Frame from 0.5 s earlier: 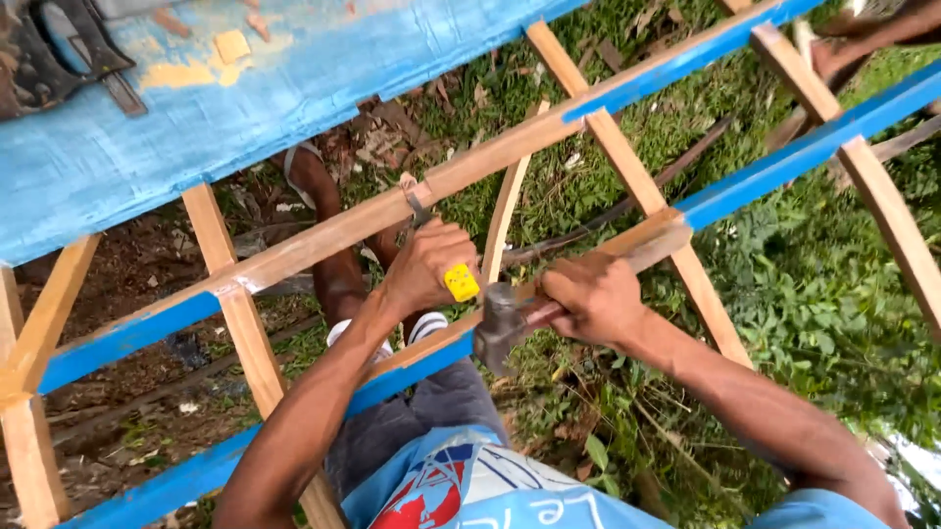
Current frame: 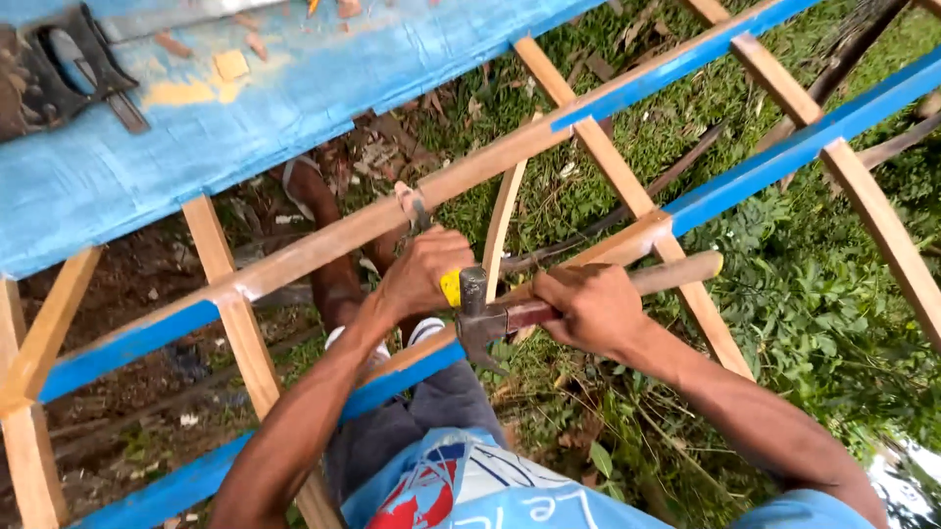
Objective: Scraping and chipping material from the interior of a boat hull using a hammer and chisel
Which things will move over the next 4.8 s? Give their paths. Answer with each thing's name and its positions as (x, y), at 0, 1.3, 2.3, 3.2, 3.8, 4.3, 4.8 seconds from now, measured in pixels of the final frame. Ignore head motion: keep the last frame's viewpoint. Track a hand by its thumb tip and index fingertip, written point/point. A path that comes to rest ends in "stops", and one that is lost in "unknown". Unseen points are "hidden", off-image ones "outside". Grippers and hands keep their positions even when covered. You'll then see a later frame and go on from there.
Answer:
yellow-handled chisel: (438, 254) (443, 260) (381, 194) (370, 130) (382, 141) (353, 146) (381, 157)
claw hammer with wooden handle: (566, 306) (566, 325) (563, 292) (574, 227) (549, 101) (516, 91) hidden
left hand: (481, 282)/(467, 279) (485, 287)/(467, 286) (405, 207)/(394, 200) (394, 102)/(375, 96) (406, 106)/(395, 119) (371, 109)/(371, 117) (405, 131)/(394, 145)
right hand: (544, 315)/(551, 311) (547, 340)/(552, 331) (544, 306)/(550, 294) (533, 239)/(525, 212) (518, 118)/(519, 106) (468, 87)/(455, 67) unknown

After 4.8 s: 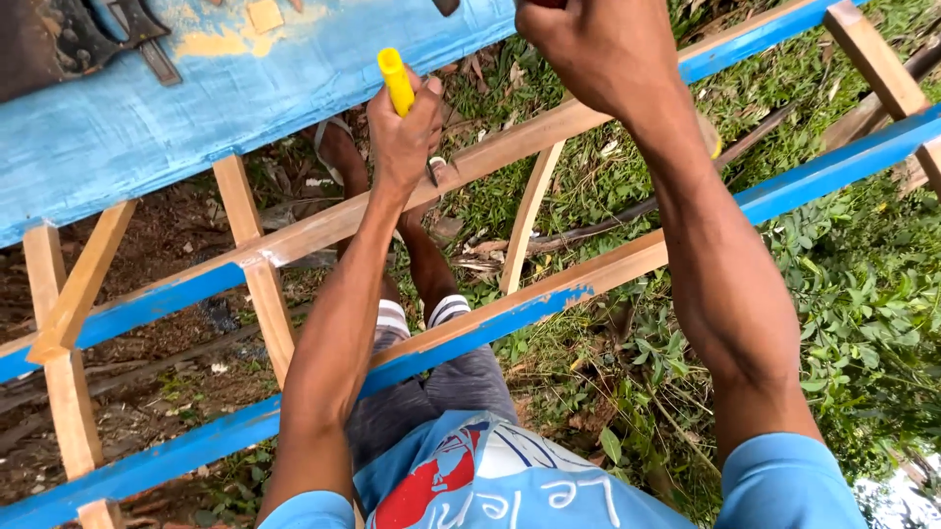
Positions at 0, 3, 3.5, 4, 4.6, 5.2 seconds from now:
yellow-handled chisel: (409, 115) (423, 106) (416, 108) (423, 110) (382, 59) (371, 72)
claw hammer with wooden handle: hidden hidden hidden (516, 77) (523, 88) (547, 88)
left hand: (437, 86)/(424, 102) (439, 123)/(428, 119) (436, 130)/(423, 127) (425, 126)/(427, 124) (411, 90)/(413, 60) (377, 23)/(386, 61)

